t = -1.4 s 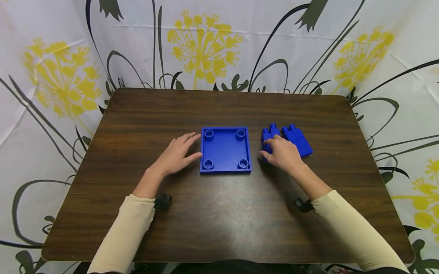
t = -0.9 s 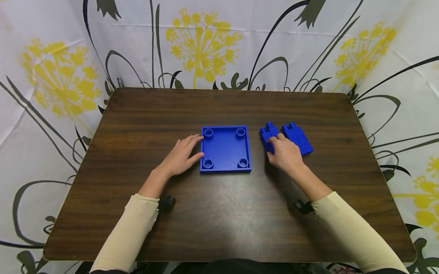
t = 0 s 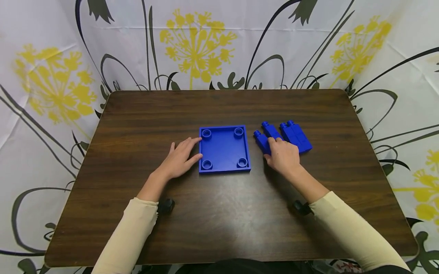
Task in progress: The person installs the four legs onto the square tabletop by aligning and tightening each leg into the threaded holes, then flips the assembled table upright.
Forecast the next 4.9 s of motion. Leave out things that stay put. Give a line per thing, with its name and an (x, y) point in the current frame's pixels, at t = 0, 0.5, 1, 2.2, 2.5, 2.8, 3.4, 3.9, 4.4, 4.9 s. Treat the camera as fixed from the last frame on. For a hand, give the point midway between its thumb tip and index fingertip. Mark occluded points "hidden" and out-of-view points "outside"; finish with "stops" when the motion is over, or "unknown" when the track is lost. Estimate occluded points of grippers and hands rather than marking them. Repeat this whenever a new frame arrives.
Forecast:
blue square table leg: (264, 144) (264, 144) (263, 126) (212, 120) (210, 122) (207, 122) stops
right hand: (258, 149) (258, 146) (257, 119) (205, 115) (201, 117) (197, 118) (193, 120) stops

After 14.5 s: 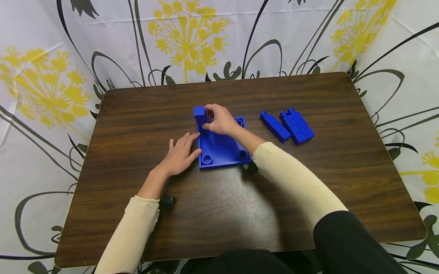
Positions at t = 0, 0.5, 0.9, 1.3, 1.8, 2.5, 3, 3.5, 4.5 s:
right hand: (195, 121) (195, 121) (195, 121) (196, 119) (196, 119) (244, 119) (266, 124) (267, 128) (267, 124)

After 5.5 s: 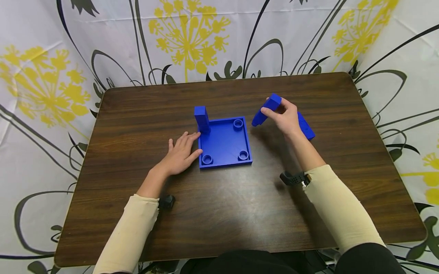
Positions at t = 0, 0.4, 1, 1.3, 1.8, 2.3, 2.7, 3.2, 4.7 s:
blue square table leg: (266, 110) (254, 107) (243, 110) (241, 110) stops
right hand: (256, 105) (244, 102) (230, 106) (228, 106) (228, 107) (228, 111) stops

